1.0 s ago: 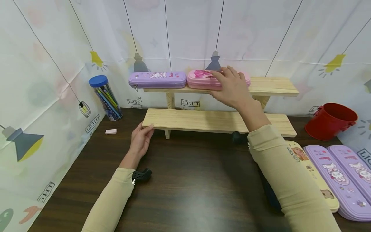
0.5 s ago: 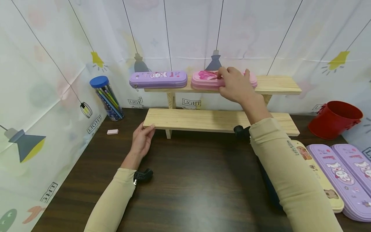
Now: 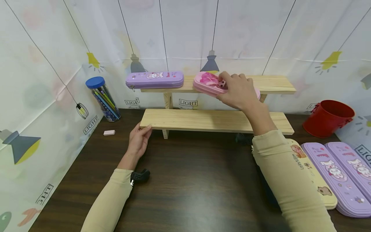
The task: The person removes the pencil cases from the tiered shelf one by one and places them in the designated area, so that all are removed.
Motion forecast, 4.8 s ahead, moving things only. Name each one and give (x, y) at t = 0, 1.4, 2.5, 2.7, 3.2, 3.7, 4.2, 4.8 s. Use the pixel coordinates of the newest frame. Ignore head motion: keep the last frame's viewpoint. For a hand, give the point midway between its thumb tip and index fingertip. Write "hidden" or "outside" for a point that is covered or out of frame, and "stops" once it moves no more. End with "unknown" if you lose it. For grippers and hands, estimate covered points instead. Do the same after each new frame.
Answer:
pink pencil case with cartoon girl: (227, 88) (214, 142) (227, 164) (236, 165) (249, 167) stops
right hand: (223, 89) (213, 137) (226, 159) (233, 159) (246, 165) (249, 166) (240, 156) (205, 145)

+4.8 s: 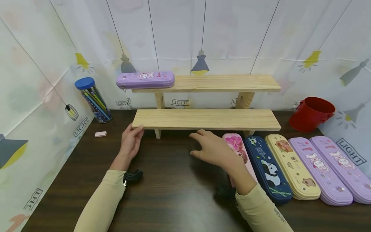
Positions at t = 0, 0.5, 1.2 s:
right hand: (196, 143) (170, 119) (160, 83)

